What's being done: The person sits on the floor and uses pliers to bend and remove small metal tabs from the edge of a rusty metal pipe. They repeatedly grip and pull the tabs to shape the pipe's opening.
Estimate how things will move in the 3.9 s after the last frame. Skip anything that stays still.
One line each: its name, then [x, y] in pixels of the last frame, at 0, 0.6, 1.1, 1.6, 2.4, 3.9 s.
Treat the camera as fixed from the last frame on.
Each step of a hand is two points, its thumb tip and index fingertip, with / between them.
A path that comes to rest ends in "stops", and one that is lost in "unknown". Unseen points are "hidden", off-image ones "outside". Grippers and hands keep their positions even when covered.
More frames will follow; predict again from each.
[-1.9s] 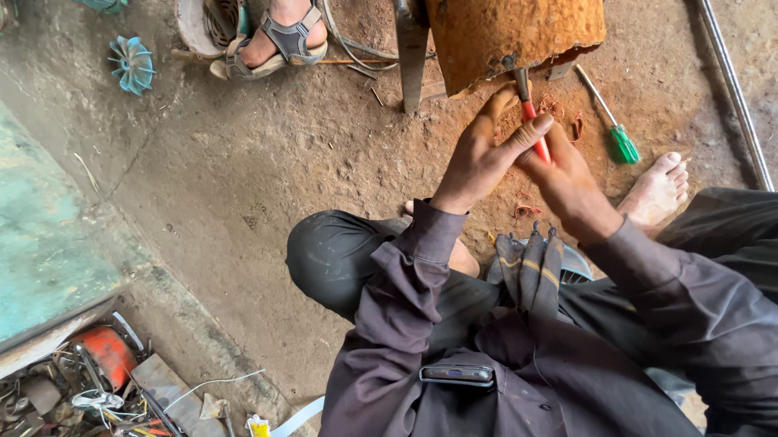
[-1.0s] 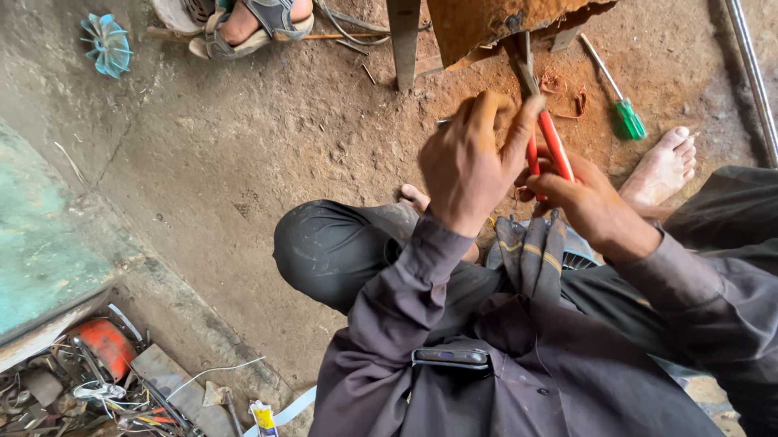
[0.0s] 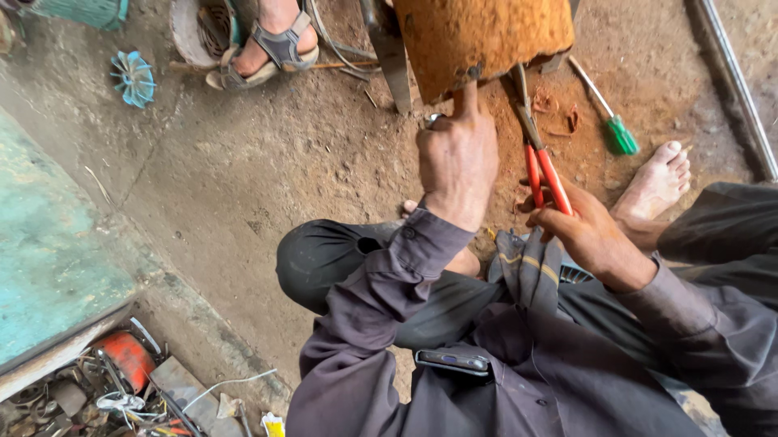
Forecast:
red-handled pliers: [535, 147] [531, 146] [537, 175] [532, 136] [534, 125] [520, 176]
left hand: [475, 111]/[458, 98] [497, 113]/[494, 104] [542, 134]/[552, 102] [592, 193]/[599, 185] [566, 183]/[574, 172] [490, 103]/[487, 92]
right hand: [536, 215]/[527, 186] [539, 223]/[524, 199] [543, 238]/[532, 213] [551, 216]/[538, 183] [555, 200]/[538, 178] [517, 214]/[522, 186]

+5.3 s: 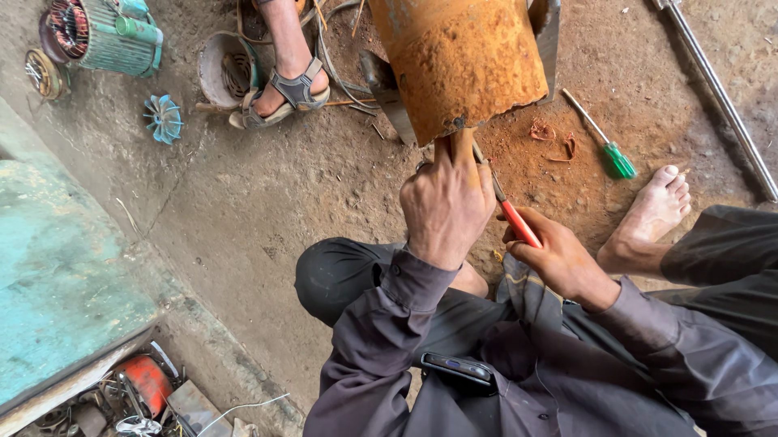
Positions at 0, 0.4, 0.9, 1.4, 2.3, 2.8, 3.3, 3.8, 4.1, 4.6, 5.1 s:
red-handled pliers: [503, 202] [515, 178] [516, 160] [524, 157] [508, 139] [525, 186] [527, 181] [524, 190] [524, 187] [540, 213] [509, 178]
left hand: [476, 157]/[464, 128] [477, 164]/[463, 131] [480, 166]/[465, 136] [486, 167]/[472, 134] [490, 164]/[474, 133] [496, 131]/[487, 113] [478, 139]/[468, 120] [498, 133]/[486, 151] [490, 141]/[487, 137] [522, 157]/[527, 147] [462, 164]/[453, 142]
right hand: [514, 252]/[506, 216] [523, 231]/[512, 205] [526, 217]/[514, 195] [530, 209]/[520, 191] [504, 169]/[515, 165] [518, 225]/[520, 196] [521, 224]/[526, 192] [518, 231]/[522, 198] [519, 229]/[524, 196] [525, 229]/[534, 198] [509, 226]/[504, 196]

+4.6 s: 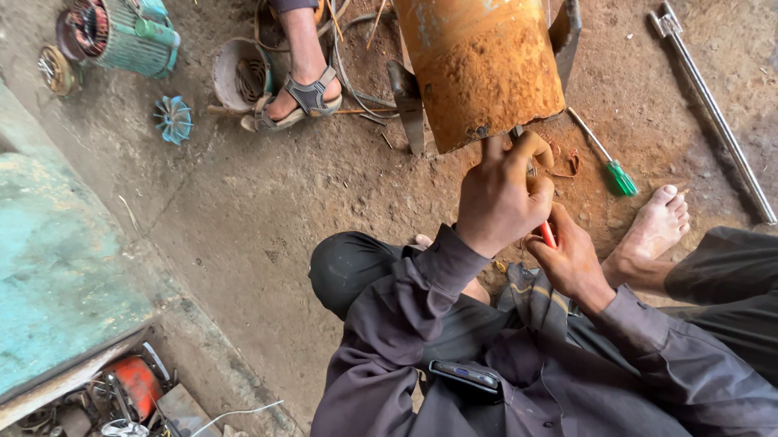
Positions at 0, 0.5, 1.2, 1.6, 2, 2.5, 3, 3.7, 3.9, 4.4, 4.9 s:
red-handled pliers: [543, 226] [514, 190] [509, 167] [510, 169] [508, 171] [526, 186] [522, 201] [533, 230] [532, 211] [519, 189] [517, 172]
left hand: [531, 170]/[536, 160] [472, 174]/[464, 153] [483, 168]/[472, 150] [491, 146]/[486, 119] [490, 139]/[481, 128] [489, 149]/[480, 117] [496, 145]/[484, 167] [529, 187]/[540, 166] [536, 197]/[550, 178] [589, 212]/[605, 189] [576, 236]/[596, 215]
right hand: [528, 241]/[538, 211] [514, 237]/[509, 207] [507, 208]/[504, 193] [505, 201]/[504, 201] [500, 190]/[506, 176] [517, 226]/[524, 198] [515, 238]/[520, 209] [517, 240]/[524, 210] [515, 245]/[520, 228] [540, 250]/[524, 230] [549, 226]/[533, 205]

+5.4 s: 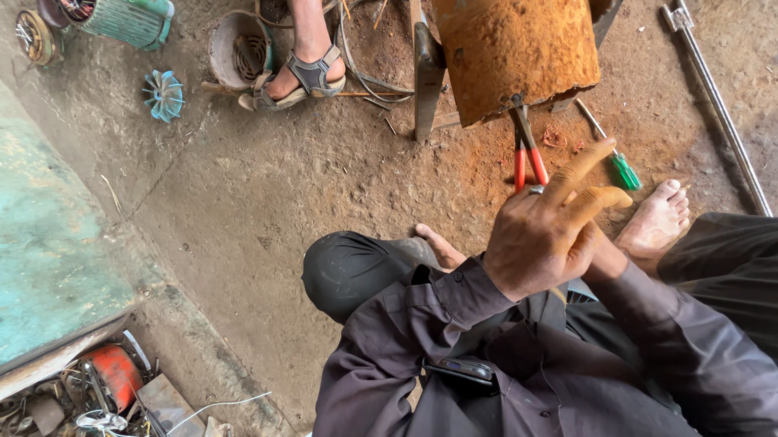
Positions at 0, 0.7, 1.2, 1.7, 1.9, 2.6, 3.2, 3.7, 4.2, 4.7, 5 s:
red-handled pliers: [526, 148] [523, 145] [522, 140] [522, 146] [519, 142] [529, 184] [525, 184] [512, 185] [518, 173] [533, 164] [537, 149]
left hand: [588, 221]/[615, 195] [581, 202]/[601, 183] [535, 158]/[517, 130] [545, 146]/[532, 121] [536, 150]/[511, 150] [530, 125]/[521, 95] [499, 138]/[491, 111] [496, 151]/[484, 139] [497, 155]/[487, 137] [494, 154]/[485, 124] [496, 153]/[487, 126]
right hand: [565, 204]/[561, 176] [572, 190]/[562, 152] [518, 170]/[528, 144] [515, 188]/[524, 167] [519, 179]/[517, 161] [515, 213]/[524, 189] [516, 221]/[524, 192] [514, 232]/[519, 204] [529, 227]/[516, 217] [546, 216]/[536, 222] [549, 204]/[545, 220]

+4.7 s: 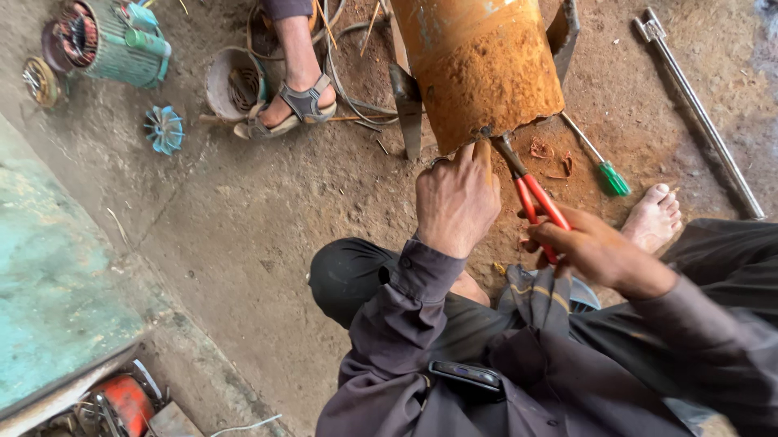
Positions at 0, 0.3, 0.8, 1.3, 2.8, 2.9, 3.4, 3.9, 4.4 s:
red-handled pliers: [521, 177] [524, 163] [508, 167] [505, 161] [521, 209] [518, 203] [518, 199] [514, 202] [526, 218]
left hand: [481, 171]/[471, 142] [483, 170]/[473, 144] [482, 182]/[471, 162] [477, 190]/[472, 177] [512, 185]/[530, 172] [503, 171]/[524, 154] [472, 169]/[486, 155] [458, 153]/[471, 145] [364, 87]/[366, 65]
right hand: [537, 227]/[528, 232] [538, 216]/[537, 231] [503, 209]/[510, 172] [507, 206]/[517, 171] [511, 254]/[520, 230] [508, 249]/[516, 230] [504, 246]/[509, 239] [498, 247]/[503, 242] [501, 241]/[501, 239]

